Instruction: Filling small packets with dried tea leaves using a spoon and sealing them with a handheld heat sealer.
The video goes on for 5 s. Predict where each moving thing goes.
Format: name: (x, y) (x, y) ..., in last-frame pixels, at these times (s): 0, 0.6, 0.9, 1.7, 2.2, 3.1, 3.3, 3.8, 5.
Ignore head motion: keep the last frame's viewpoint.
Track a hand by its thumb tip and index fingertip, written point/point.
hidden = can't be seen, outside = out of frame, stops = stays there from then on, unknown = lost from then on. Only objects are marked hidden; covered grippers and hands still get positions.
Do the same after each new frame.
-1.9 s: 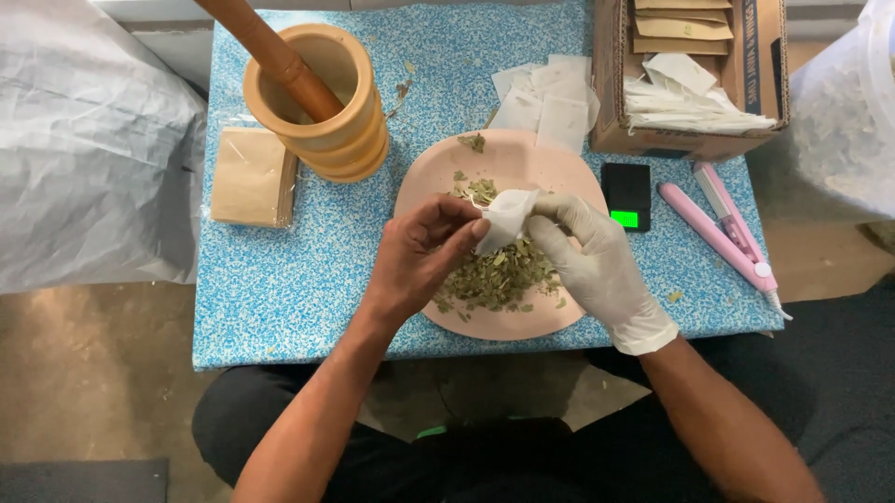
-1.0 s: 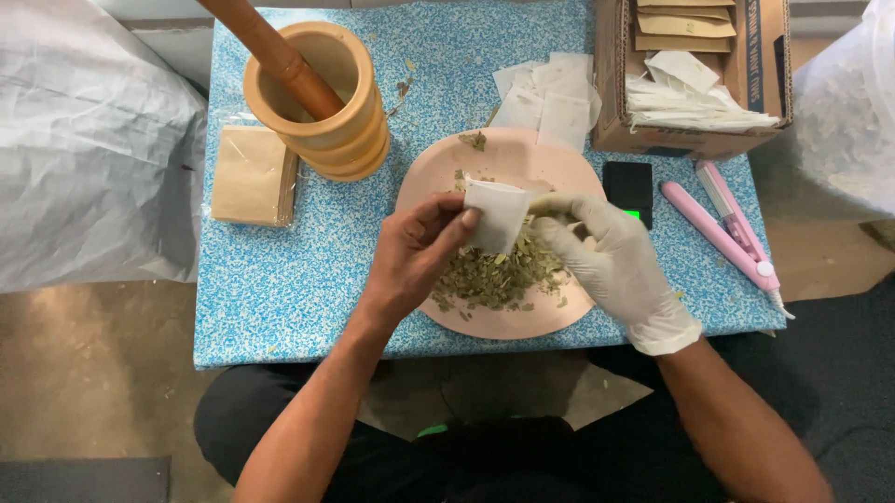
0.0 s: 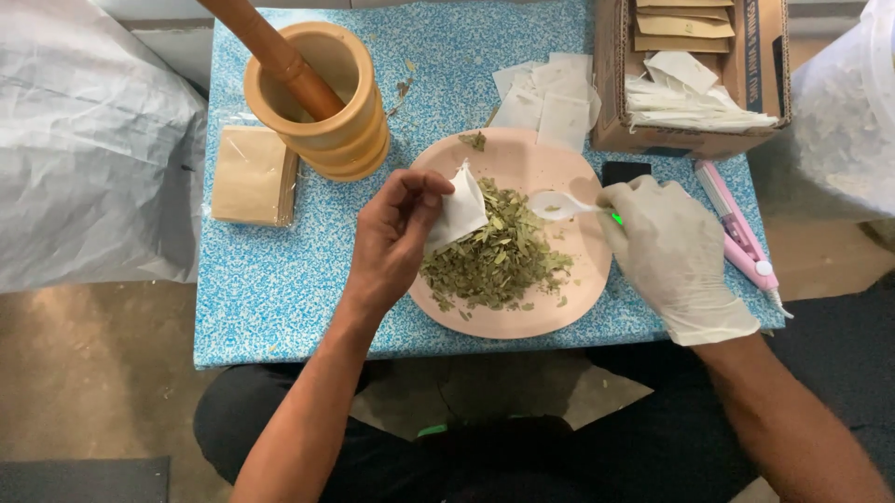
white tea bag: (457, 210) (476, 213) (478, 216) (484, 221) (490, 216) (439, 214) (439, 219) (447, 233) (458, 243)
white plastic spoon: (571, 207) (557, 218) (563, 211) (545, 197) (534, 194) (604, 261) (595, 285) (556, 269) (500, 219)
left hand: (431, 195)/(445, 190) (471, 217)/(465, 180) (469, 207)/(475, 188) (468, 217)/(481, 203) (504, 254)/(487, 170) (444, 237)/(431, 183) (446, 237)/(431, 189) (453, 251)/(443, 200) (462, 259)/(451, 215)
right hand: (601, 218)/(608, 204) (585, 221)/(582, 217) (601, 215)/(595, 203) (586, 198)/(568, 178) (597, 178)/(584, 190) (641, 261)/(634, 246) (632, 287)/(627, 278) (581, 271)/(580, 265) (586, 200)/(568, 225)

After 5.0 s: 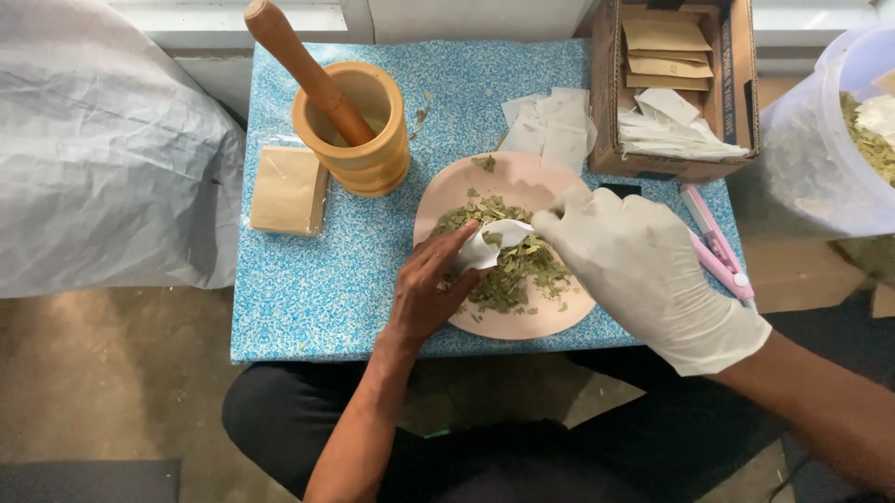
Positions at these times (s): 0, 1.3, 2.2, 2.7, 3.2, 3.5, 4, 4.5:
white plastic spoon: (516, 231) (557, 278) (564, 235) (541, 233) (622, 274) (584, 264) (573, 258) (563, 230)
left hand: (477, 266)/(471, 227) (488, 267)/(470, 217) (492, 277)/(485, 233) (484, 276)/(480, 231) (485, 271)/(476, 228) (489, 272)/(475, 221) stops
right hand: (586, 216)/(572, 236) (581, 280)/(574, 272) (597, 243)/(588, 226) (598, 220)/(586, 228) (645, 269)/(644, 272) (606, 264)/(613, 263) (595, 260)/(596, 254) (593, 236)/(585, 222)

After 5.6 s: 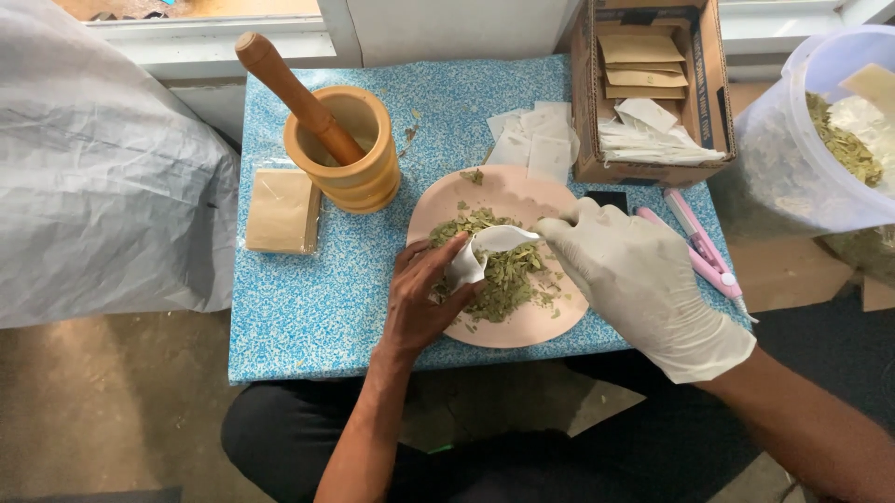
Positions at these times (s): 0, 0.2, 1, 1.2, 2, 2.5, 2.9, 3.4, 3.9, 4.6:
white tea bag: (467, 261) (468, 261) (456, 261) (457, 262) (473, 246) (532, 210) (641, 188) (628, 195) stops
white plastic spoon: (515, 236) (529, 220) (521, 300) (528, 297) stops
left hand: (481, 283)/(461, 237) (481, 282)/(462, 238) (472, 277)/(450, 233) (470, 278)/(452, 234) (455, 266)/(444, 225) (452, 262)/(443, 225) (435, 254)/(437, 225) (429, 251)/(441, 230) (428, 249)/(442, 231) (422, 249)/(437, 232)
right hand: (579, 232)/(553, 231) (566, 227)/(562, 210) (512, 298)/(522, 277) (464, 305)/(487, 275) (501, 242)/(498, 235) (557, 217)/(560, 200) (666, 192)/(672, 178) (647, 195)/(656, 184) (641, 201)/(652, 185) (640, 204)/(652, 185)

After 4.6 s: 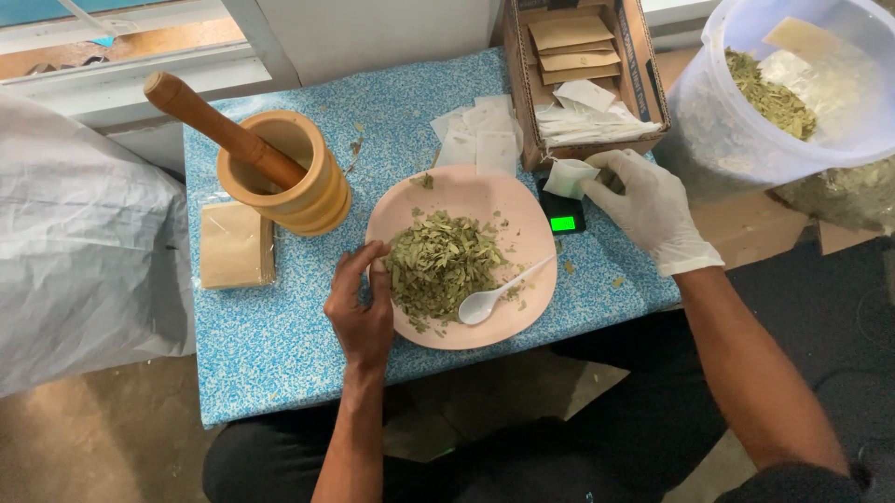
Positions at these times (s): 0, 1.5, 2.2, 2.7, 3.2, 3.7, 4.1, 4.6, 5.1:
white tea bag: (568, 177) (567, 177) (563, 185) (474, 246) (416, 255) (422, 262) (425, 267) stops
white plastic spoon: (499, 291) (499, 291) (499, 291) (499, 291) (491, 294) (495, 257) (494, 237) stops
left hand: (371, 262)/(382, 244) (356, 265)/(359, 242) (355, 264)/(357, 241) (473, 298)/(433, 232) (423, 279)/(410, 257) (417, 288)/(403, 251) (417, 288)/(408, 246) (417, 290)/(412, 245) (419, 296)/(417, 248)
right hand: (583, 185)/(592, 165) (582, 186)/(591, 166) (582, 185)/(591, 178) (498, 251)/(500, 239) (496, 281)/(495, 263) (523, 252)/(520, 244) (525, 225)/(520, 221) (517, 224)/(512, 221) (513, 225)/(516, 227)

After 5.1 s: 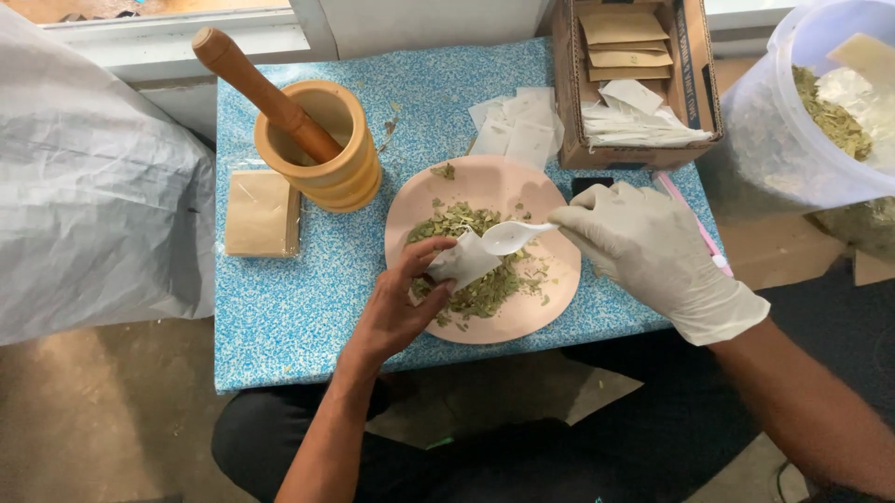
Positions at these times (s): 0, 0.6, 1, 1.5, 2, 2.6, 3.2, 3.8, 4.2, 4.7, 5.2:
white plastic spoon: (523, 233) (522, 237) (526, 229) (521, 240) (514, 257) (502, 263) (513, 256) (524, 253) (529, 246) (514, 264) (511, 268)
left hand: (450, 285)/(455, 236) (452, 287)/(456, 245) (451, 287)/(456, 246) (450, 289)/(457, 249) (447, 277)/(447, 237) (444, 270)/(451, 247) (445, 278)/(445, 256) (426, 267)/(424, 247) (429, 269)/(432, 250) (446, 281)/(448, 258) (458, 290)/(458, 264)
right hand: (559, 222)/(560, 224) (566, 224)/(554, 217) (572, 221)/(562, 209) (563, 223)/(552, 222) (539, 248)/(541, 251) (519, 265)/(504, 251) (542, 259)/(529, 240) (559, 252)/(557, 247) (569, 247)/(557, 236) (543, 262)/(535, 258) (531, 266)/(518, 258)

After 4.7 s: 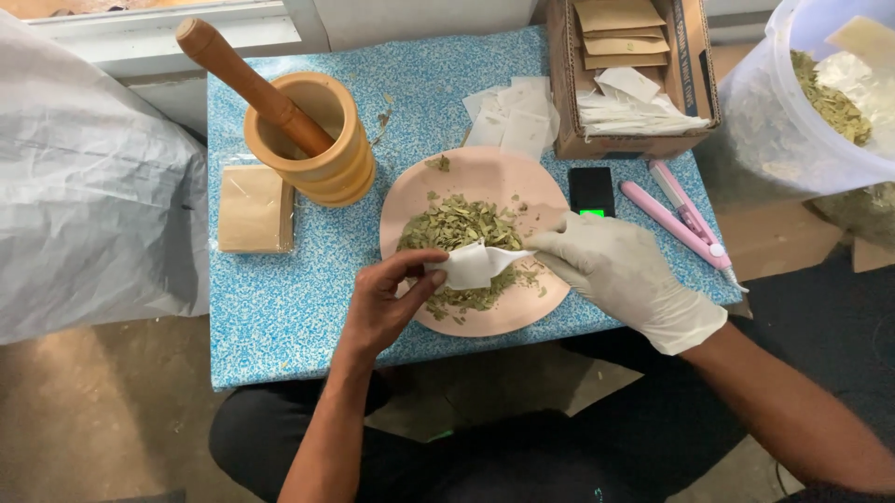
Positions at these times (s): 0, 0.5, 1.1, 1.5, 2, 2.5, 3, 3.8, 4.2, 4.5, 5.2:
white tea bag: (461, 267) (467, 271) (465, 265) (461, 263) (467, 267) (469, 269) (457, 259) (443, 240) (453, 245) (460, 252) (611, 161)
white plastic spoon: (510, 257) (507, 261) (507, 256) (512, 253) (507, 260) (507, 263) (514, 249) (537, 212) (527, 218) stops
left hand: (442, 275)/(442, 252) (454, 284)/(453, 258) (449, 278)/(448, 249) (443, 277)/(442, 241) (441, 271)/(445, 244) (451, 273)/(453, 259) (431, 263)/(432, 248) (423, 261)/(415, 245) (442, 274)/(428, 254) (457, 282)/(429, 225) (370, 243)/(354, 222)
right hand: (539, 255)/(531, 251) (527, 259)/(514, 251) (532, 258)/(521, 243) (540, 257)/(525, 246) (526, 261)/(516, 250) (527, 265)/(516, 251) (549, 255)/(539, 240) (564, 231)/(560, 218) (543, 240)/(546, 226) (493, 277)/(503, 231) (619, 163)/(624, 153)

